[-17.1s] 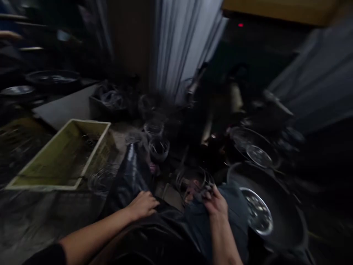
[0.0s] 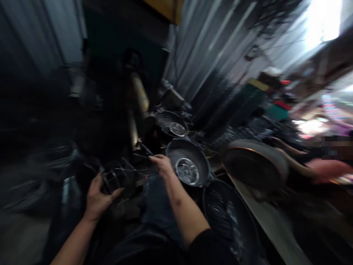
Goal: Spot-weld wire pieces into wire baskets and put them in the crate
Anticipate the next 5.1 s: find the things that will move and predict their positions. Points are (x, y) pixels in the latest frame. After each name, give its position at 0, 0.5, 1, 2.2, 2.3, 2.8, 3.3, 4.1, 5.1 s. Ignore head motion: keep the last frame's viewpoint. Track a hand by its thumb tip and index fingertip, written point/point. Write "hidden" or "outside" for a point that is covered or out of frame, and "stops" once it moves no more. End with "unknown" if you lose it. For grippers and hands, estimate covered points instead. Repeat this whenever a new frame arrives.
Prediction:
round wire basket frame: (117, 179) (122, 173) (131, 155) (130, 149) stops
bent wire piece: (143, 152) (151, 152) (153, 144) (150, 143) (150, 143) (149, 140) (149, 140) (158, 137) (150, 142)
left hand: (119, 187)/(104, 172) (125, 183)/(113, 163) (132, 167)/(123, 147) (132, 160)/(124, 142) (133, 160)/(124, 142) (133, 158)/(125, 142) (131, 160)/(125, 142) (131, 160)/(121, 142) (133, 156)/(121, 139)
right hand: (149, 157)/(151, 158) (158, 153)/(162, 152) (159, 143)/(162, 141) (156, 139)/(159, 137) (156, 139)/(159, 137) (155, 136)/(159, 136) (155, 136)/(159, 136) (172, 137)/(174, 138) (156, 141)/(158, 142)

